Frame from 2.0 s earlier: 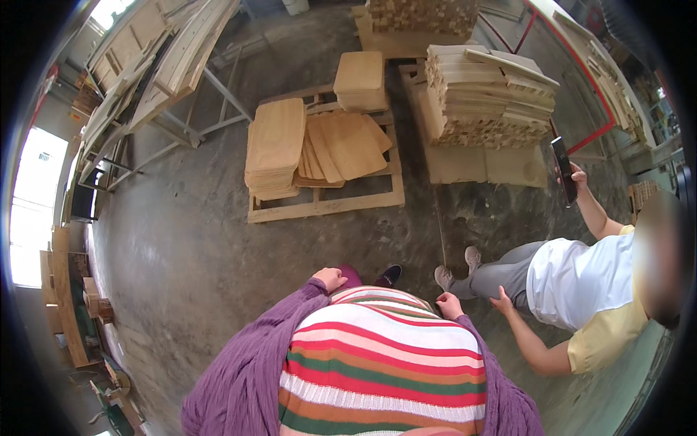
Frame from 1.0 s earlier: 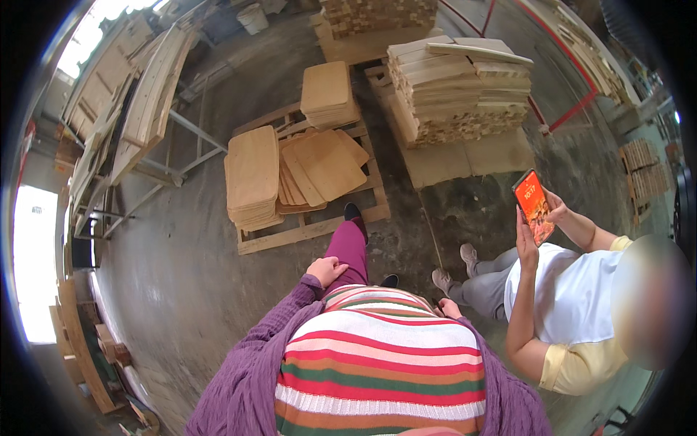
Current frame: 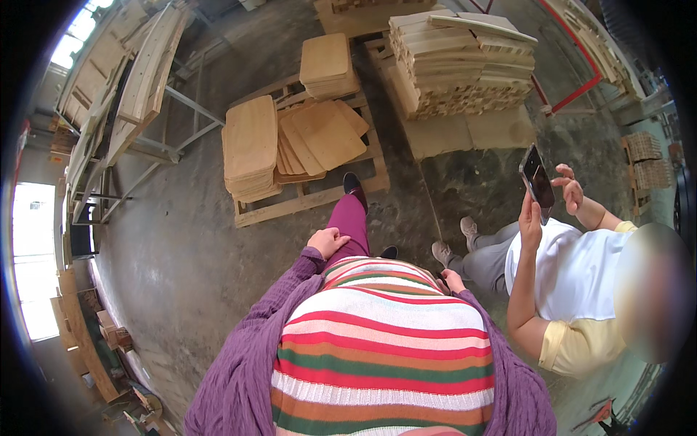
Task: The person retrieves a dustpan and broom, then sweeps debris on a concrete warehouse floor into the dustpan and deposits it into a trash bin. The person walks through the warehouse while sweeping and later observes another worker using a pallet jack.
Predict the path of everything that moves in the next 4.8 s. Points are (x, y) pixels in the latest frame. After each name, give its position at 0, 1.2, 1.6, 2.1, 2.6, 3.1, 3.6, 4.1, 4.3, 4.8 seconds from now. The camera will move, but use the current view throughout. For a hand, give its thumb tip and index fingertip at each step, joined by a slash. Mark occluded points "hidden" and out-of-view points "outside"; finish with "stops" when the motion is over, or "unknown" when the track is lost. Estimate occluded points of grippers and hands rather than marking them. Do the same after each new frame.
left hand: (349, 238)/(336, 241) (354, 245)/(343, 247) (346, 233)/(335, 236) (328, 192)/(320, 196) (310, 172)/(312, 176) (311, 138)/(312, 144) (316, 65)/(309, 71) outside/(306, 4) (304, 6)/(300, 11) (278, 7)/(276, 14)
right hand: (439, 278)/(440, 277) (440, 281)/(442, 281) (434, 266)/(435, 265) (420, 204)/(421, 205) (414, 171)/(416, 171) (403, 71)/(403, 73) (380, 5)/(380, 6) outside outside outside

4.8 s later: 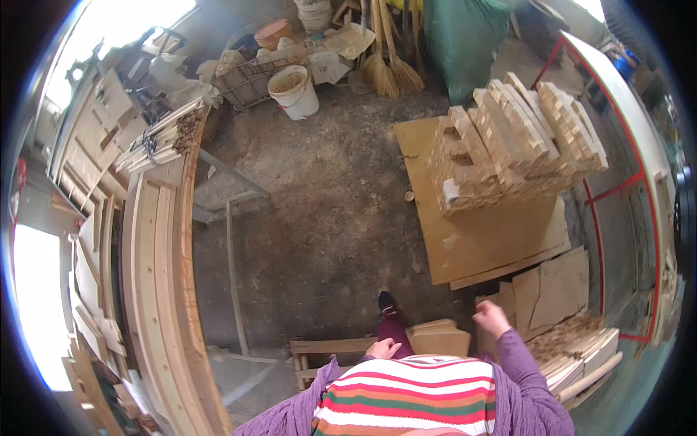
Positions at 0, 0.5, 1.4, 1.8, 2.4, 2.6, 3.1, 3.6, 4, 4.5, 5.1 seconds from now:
white plastic jug cap: (409, 196) (409, 196) (409, 196) (410, 192) (399, 172) (394, 164) (382, 142) (329, 63) (287, 28) (291, 37) (261, 53)
left hand: (403, 342)/(395, 345) (360, 317)/(359, 316) (337, 245)/(330, 241) (318, 232)/(310, 226) (310, 218)/(302, 213) (313, 216)/(305, 211) (292, 164)/(292, 169) (273, 87)/(273, 92) (252, 86)/(252, 91) (273, 69)/(273, 74) (286, 68)/(287, 73)
right hand: (477, 315)/(479, 306) (467, 329)/(472, 328) (401, 185)/(406, 185) (399, 188)/(401, 183) (401, 187)/(403, 184) (378, 187)/(383, 179) (374, 124)/(382, 125) (326, 49)/(324, 52) (286, 20)/(279, 25) (288, 30)/(287, 34) (261, 50)/(258, 48)

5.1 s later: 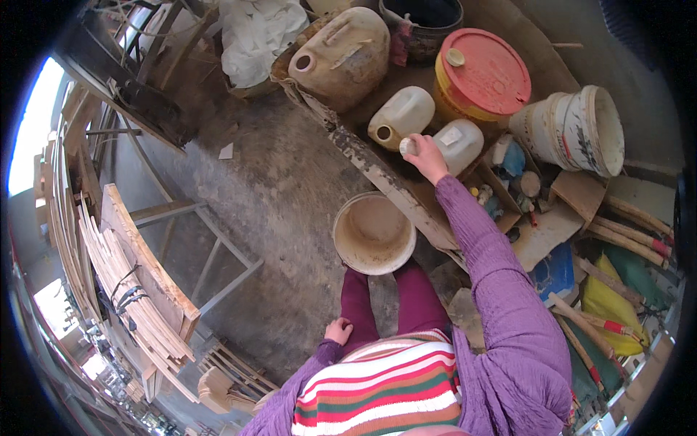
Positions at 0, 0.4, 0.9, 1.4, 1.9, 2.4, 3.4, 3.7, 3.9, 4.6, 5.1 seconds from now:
white plastic jug cap: (407, 146) (382, 125) (378, 128) (379, 128) (377, 130) (373, 129) (381, 131) stops
white plastic jug cap: (455, 58) (455, 58) (455, 58) (455, 58) (455, 58) (455, 58) (455, 58) (443, 49) (446, 49) (439, 166) (439, 163)
left hand: (354, 323)/(350, 320) (349, 328)/(347, 327) (350, 324)/(348, 322) (356, 321)/(354, 319) (359, 318)/(356, 316) (360, 318)/(358, 315) (366, 318)/(363, 316) (373, 315)/(370, 313) (375, 316)/(371, 314) (364, 315)/(362, 313) (355, 322)/(353, 319)
right hand: (408, 156)/(413, 135) (388, 135)/(385, 125) (385, 135)/(382, 127) (382, 140)/(384, 127) (387, 136)/(384, 120) (378, 130)/(381, 128) (391, 114)/(393, 110) (438, 58)/(431, 47) (442, 56)/(435, 44) (442, 174)/(441, 158) (441, 170)/(439, 161)

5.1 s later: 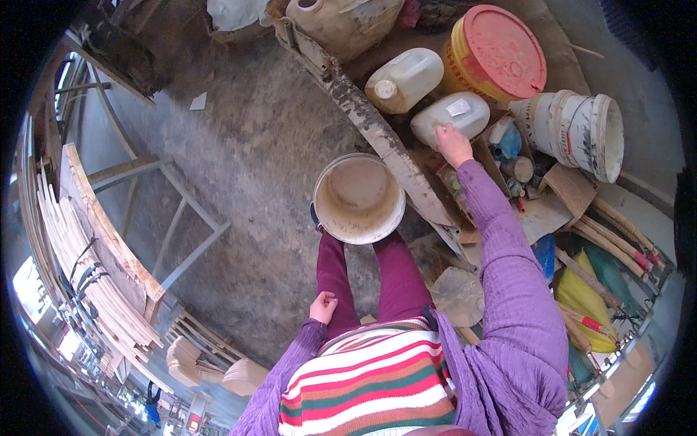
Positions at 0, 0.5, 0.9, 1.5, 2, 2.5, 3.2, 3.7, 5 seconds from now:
empty dirty white bucket: (358, 198) (358, 198) (358, 198) (358, 198) (358, 198) (358, 198) (358, 198) (367, 198) (377, 303)
left hand: (337, 299)/(334, 295) (338, 297)/(335, 293) (337, 298)/(334, 294) (330, 307)/(330, 301) (330, 304)/(329, 300) (329, 299)/(328, 296) (324, 302)/(322, 298) (318, 306)/(318, 303) (305, 314)/(308, 300)
right hand: (443, 141)/(442, 132) (437, 145)/(437, 131) (435, 146)/(443, 133) (436, 147)/(448, 137) (444, 146)/(443, 132) (433, 140)/(439, 129) (435, 157)/(445, 147) (398, 213)/(406, 209) (375, 333)/(375, 332)

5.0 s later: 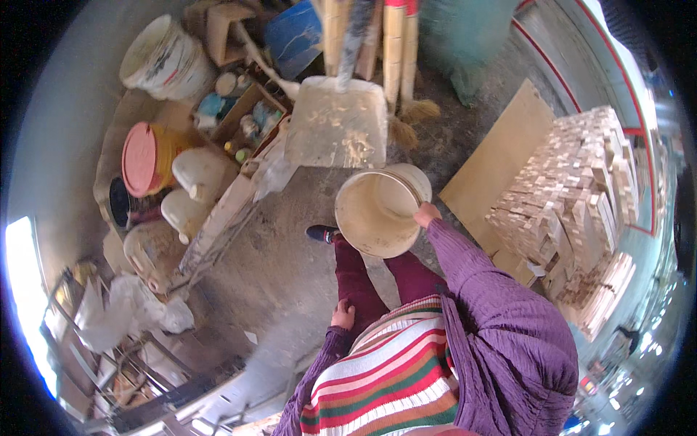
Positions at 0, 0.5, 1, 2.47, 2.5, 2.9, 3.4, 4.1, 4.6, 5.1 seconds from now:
empty dirty white bucket: (381, 210) (445, 164) (445, 133) stops
straw broom with red-taped handle: (392, 54) (392, 54) (392, 54) (392, 54) (392, 54) (383, 24) (483, 46) (466, 272) (467, 288) (455, 234)
blue dustpan with wooden handle: (294, 39) (294, 39) (294, 39) (294, 39) (294, 39) (294, 39) (294, 39) (294, 39) (294, 39) (286, 28)
metal shovel with black handle: (338, 123) (338, 123) (338, 123) (338, 123) (338, 123) (338, 123) (338, 123) (361, 127) (343, 129) (350, 122)
left hand: (355, 304)/(347, 296) (365, 277)/(350, 260) (360, 275)/(347, 259) (305, 182)/(300, 179) (286, 181)/(281, 180) (252, 123)/(249, 125) (333, 15)/outside (368, 14)/(346, 12) (342, 11)/(324, 3) (299, 5)/(297, 7)
right hand: (419, 213)/(424, 209) (456, 197)/(452, 197) (437, 178)/(433, 180) (449, 28)/(455, 30) (428, 7)/(438, 8) outside unknown

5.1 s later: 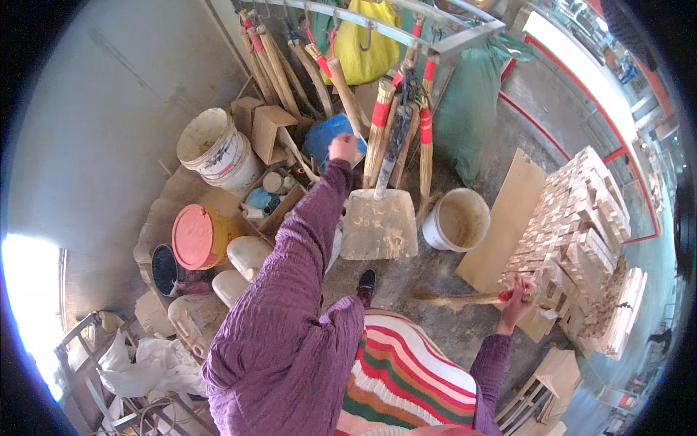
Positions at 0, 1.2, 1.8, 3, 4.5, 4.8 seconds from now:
straw broom with red-taped handle: (470, 299) (503, 372) outside outside outside outside
blue dustpan with wooden handle: (330, 140) (308, 117) (474, 139) (617, 390) hidden hidden
left hand: (356, 135)/(353, 135) (374, 125)/(365, 122) (575, 204)/(561, 181) unknown
right hand: (522, 279)/(523, 282) (536, 371)/(541, 374) outside outside outside outside

